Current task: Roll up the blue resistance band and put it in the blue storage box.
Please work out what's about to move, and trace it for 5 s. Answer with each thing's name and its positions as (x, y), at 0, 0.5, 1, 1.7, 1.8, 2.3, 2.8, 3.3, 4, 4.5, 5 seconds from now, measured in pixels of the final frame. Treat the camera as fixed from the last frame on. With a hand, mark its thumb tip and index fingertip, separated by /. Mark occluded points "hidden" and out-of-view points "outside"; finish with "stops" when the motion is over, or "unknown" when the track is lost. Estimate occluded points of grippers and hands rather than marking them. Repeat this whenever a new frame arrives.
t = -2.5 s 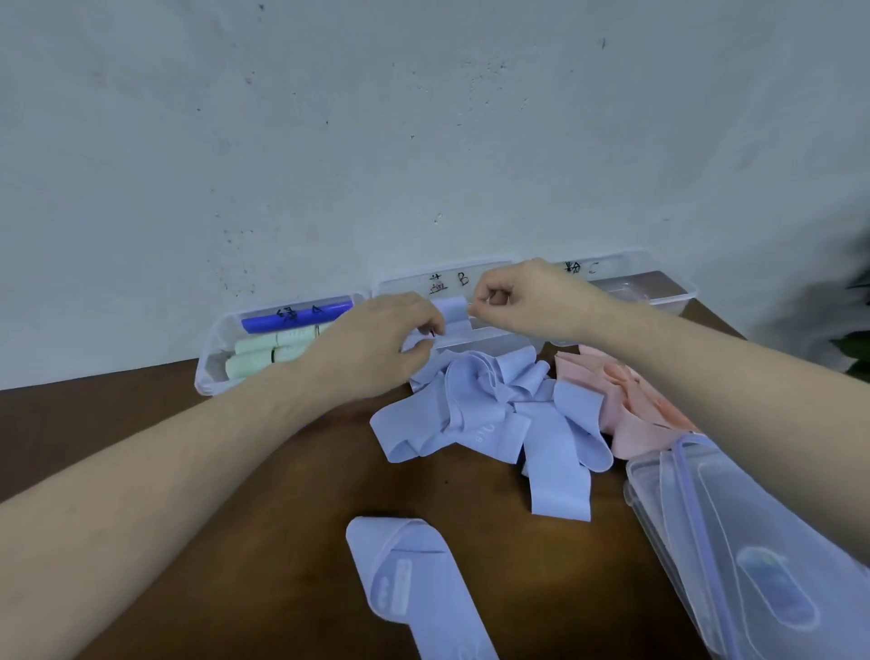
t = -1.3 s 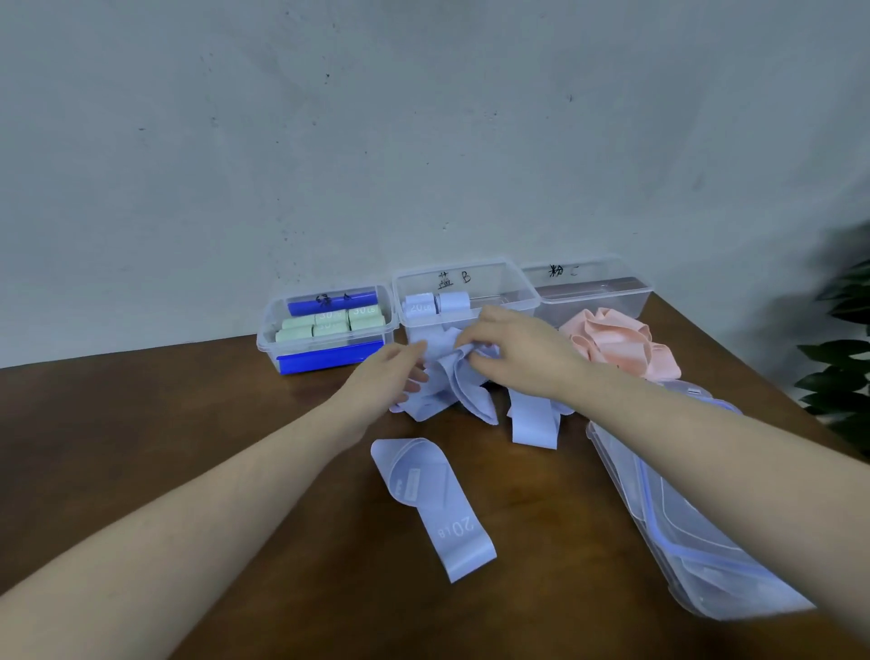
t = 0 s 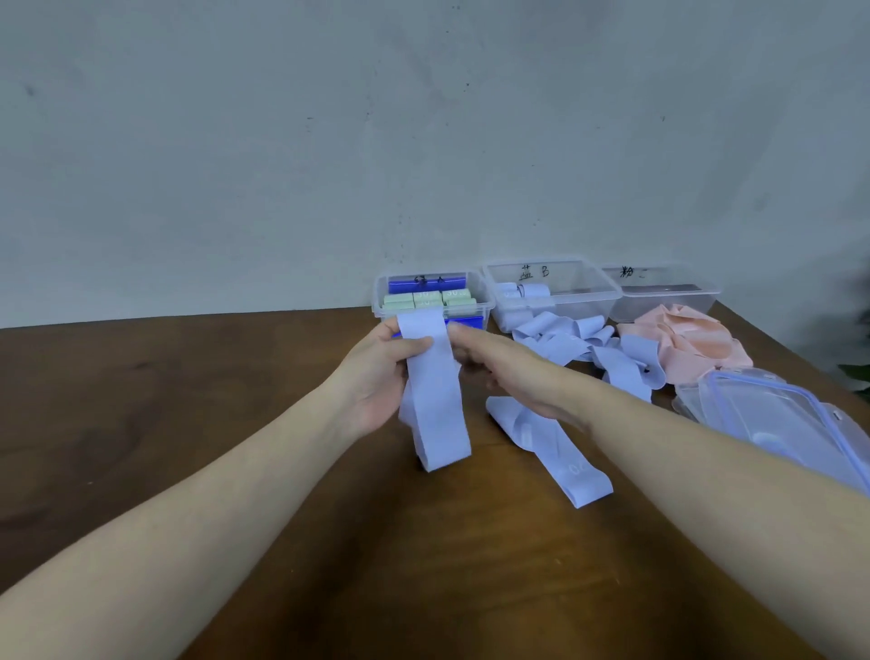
light blue resistance band: (434, 389) (438, 389) (429, 368) (408, 393) (416, 398) (424, 427) (420, 429) (416, 440) (416, 450) (413, 451) (412, 441)
left hand: (433, 343)/(436, 323) (415, 336)/(426, 339) (412, 321)/(408, 321) (399, 345)/(399, 341) (400, 353)/(402, 344) (409, 364)/(399, 343) (405, 448)/(413, 443) (405, 525)/(415, 525) (417, 544)/(423, 531) (418, 546)/(419, 533) (405, 516)/(415, 512)
right hand: (441, 331)/(432, 360) (443, 387)/(430, 367) (424, 406)/(440, 377) (414, 402)/(424, 365) (422, 411)/(428, 362) (424, 436)/(437, 387) (433, 480)/(427, 459) (431, 518)/(424, 519) (433, 542)/(423, 532) (432, 541)/(429, 523) (432, 509)/(427, 511)

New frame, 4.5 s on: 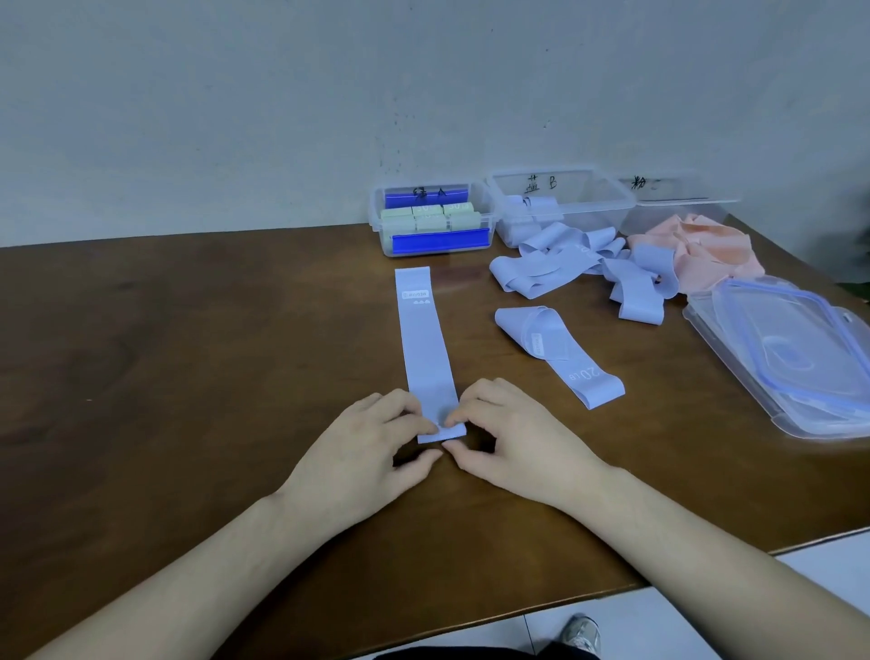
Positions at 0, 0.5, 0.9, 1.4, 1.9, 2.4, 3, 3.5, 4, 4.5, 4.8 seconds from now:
light blue resistance band: (426, 358) (423, 349) (421, 343) (419, 333) (418, 326) (417, 319) (416, 311) (417, 305) (420, 325) (423, 348) (422, 342)
left hand: (436, 445)/(434, 435) (420, 421)/(429, 417) (424, 411)/(428, 411) (421, 390)/(422, 388) (418, 383)/(427, 374) (411, 366)/(423, 355) (409, 353)/(419, 343) (411, 344)/(419, 326) (408, 358)/(418, 345) (415, 378)/(422, 363) (411, 378)/(420, 362)
right hand: (449, 441)/(444, 426) (446, 413)/(442, 415) (440, 411)/(436, 406) (442, 397)/(438, 390) (442, 383)/(437, 375) (439, 369)/(434, 364) (438, 352)/(430, 343) (435, 344)/(426, 325) (432, 358)/(428, 346) (441, 387)/(429, 365) (438, 369)/(429, 353)

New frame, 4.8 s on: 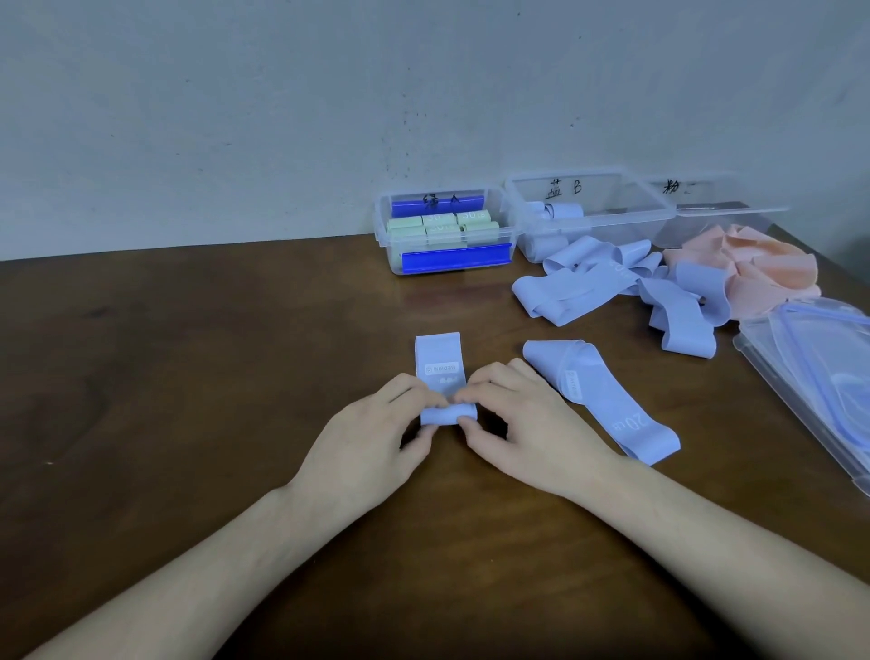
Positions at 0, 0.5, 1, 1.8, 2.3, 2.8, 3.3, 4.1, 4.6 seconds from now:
light blue resistance band: (443, 388) (442, 372) (443, 363) (440, 342) (479, 347) (538, 296) (632, 246) (590, 217) (576, 225)
left hand: (431, 432)/(441, 412) (426, 401)/(438, 380) (420, 377)/(436, 358) (419, 347)/(432, 321) (475, 338)/(494, 309) (543, 307)/(529, 233) (622, 267)/(649, 201) (565, 209)/(567, 206) (563, 225)/(565, 217)
right hand: (462, 421)/(451, 401) (458, 389)/(448, 366) (454, 377)/(449, 350) (454, 350)/(445, 329) (468, 379)/(494, 354) (572, 326)/(566, 297) (651, 251)/(643, 231) (617, 211)/(611, 208) (602, 234)/(592, 228)

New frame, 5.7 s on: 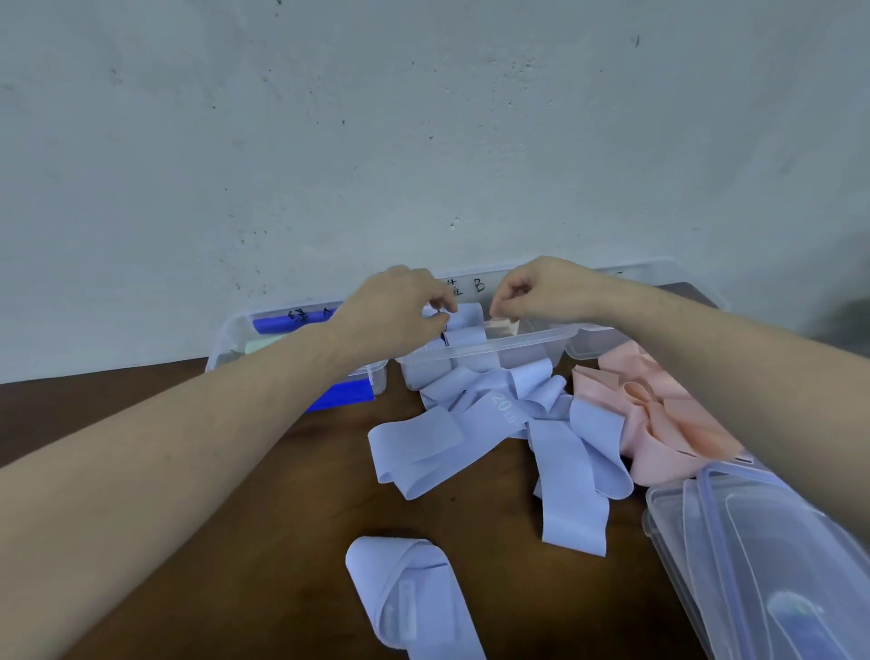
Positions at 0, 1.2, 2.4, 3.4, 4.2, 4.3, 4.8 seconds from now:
light blue resistance band: (419, 601) (405, 642) (287, 586) (277, 607) (244, 657) (240, 655) (243, 647)
left hand: (440, 310)/(452, 310) (301, 621)/(319, 619) (204, 482)/(218, 467) (244, 590)/(251, 593) outside outside outside
right hand: (495, 312)/(495, 317) (358, 603)/(358, 616) (266, 600)/(264, 620) (276, 628)/(286, 627) outside outside outside

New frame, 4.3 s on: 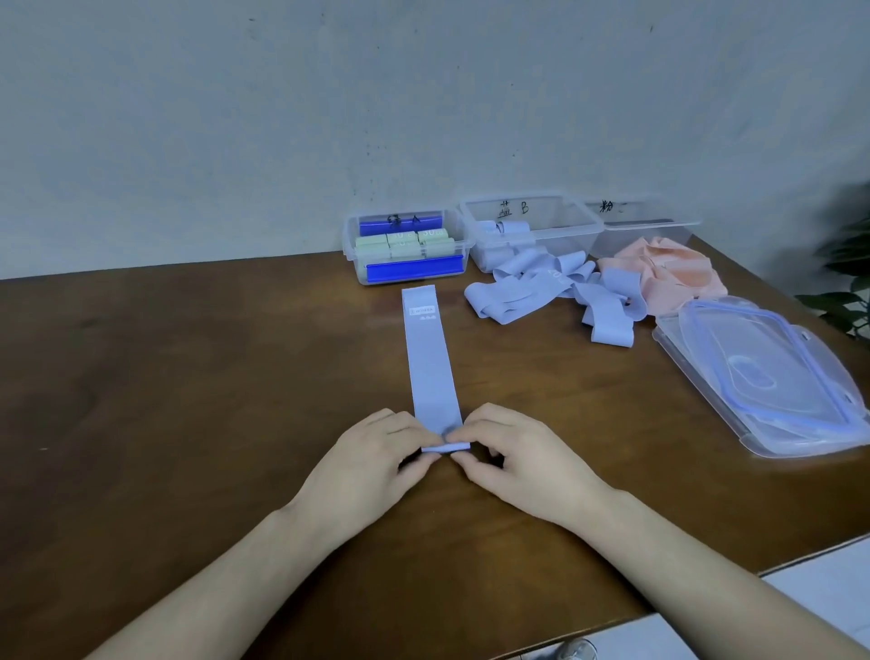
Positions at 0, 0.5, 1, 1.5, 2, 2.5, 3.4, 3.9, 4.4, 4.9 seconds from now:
light blue resistance band: (431, 372) (429, 369) (427, 363) (426, 359) (425, 351) (424, 344) (422, 336) (428, 375) (429, 369) (427, 361)
left hand: (435, 455)/(444, 446) (437, 451)/(441, 444) (429, 437)/(435, 431) (422, 440)/(433, 425) (426, 422)/(434, 406) (423, 404)/(429, 391) (420, 384)/(426, 373) (423, 430)/(431, 421) (418, 417)/(427, 406) (417, 403)/(426, 388)
right hand: (458, 452)/(443, 440) (456, 446)/(446, 434) (455, 427)/(447, 430) (453, 424)/(442, 421) (450, 412)/(440, 404) (445, 397)/(438, 391) (440, 383)/(433, 372) (445, 428)/(436, 415) (445, 416)/(440, 401) (445, 398)/(435, 385)

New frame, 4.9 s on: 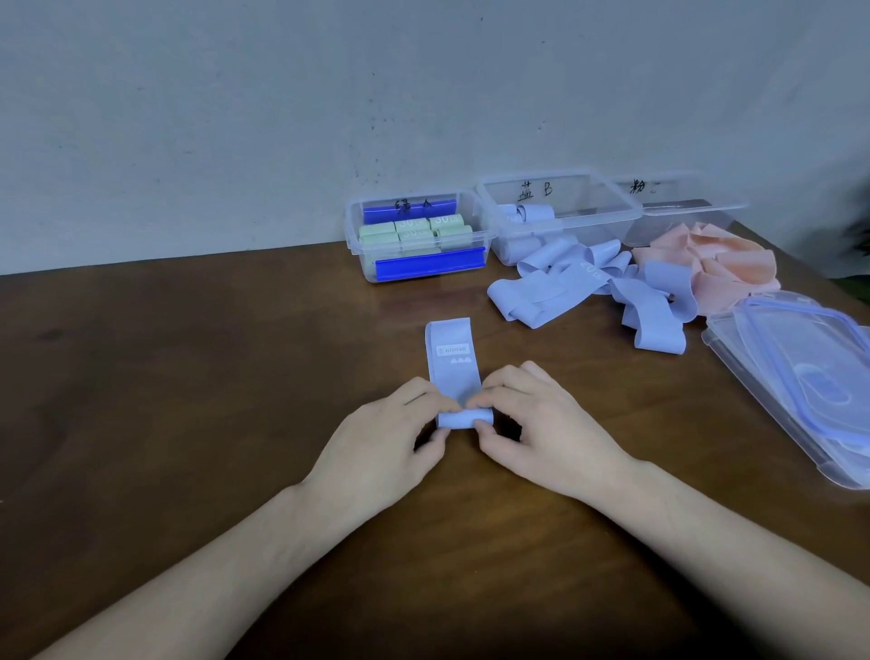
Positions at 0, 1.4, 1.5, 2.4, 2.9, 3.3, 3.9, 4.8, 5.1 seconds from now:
light blue resistance band: (455, 381) (459, 414) (460, 424) (460, 409) (459, 397) (455, 391) (483, 351) (618, 205) (597, 185)
left hand: (445, 431)/(455, 412) (449, 453)/(460, 433) (450, 466)/(461, 447) (446, 446)/(455, 420) (435, 431)/(441, 405) (445, 406)/(454, 373) (492, 356)/(485, 303) (615, 213)/(613, 173) (601, 197)/(600, 162)
right hand: (478, 426)/(465, 408) (482, 453)/(467, 427) (484, 464)/(467, 435) (475, 433)/(466, 408) (472, 410)/(463, 383) (471, 398)/(464, 376) (479, 380)/(498, 366) (649, 214)/(632, 193) (607, 187)/(594, 174)

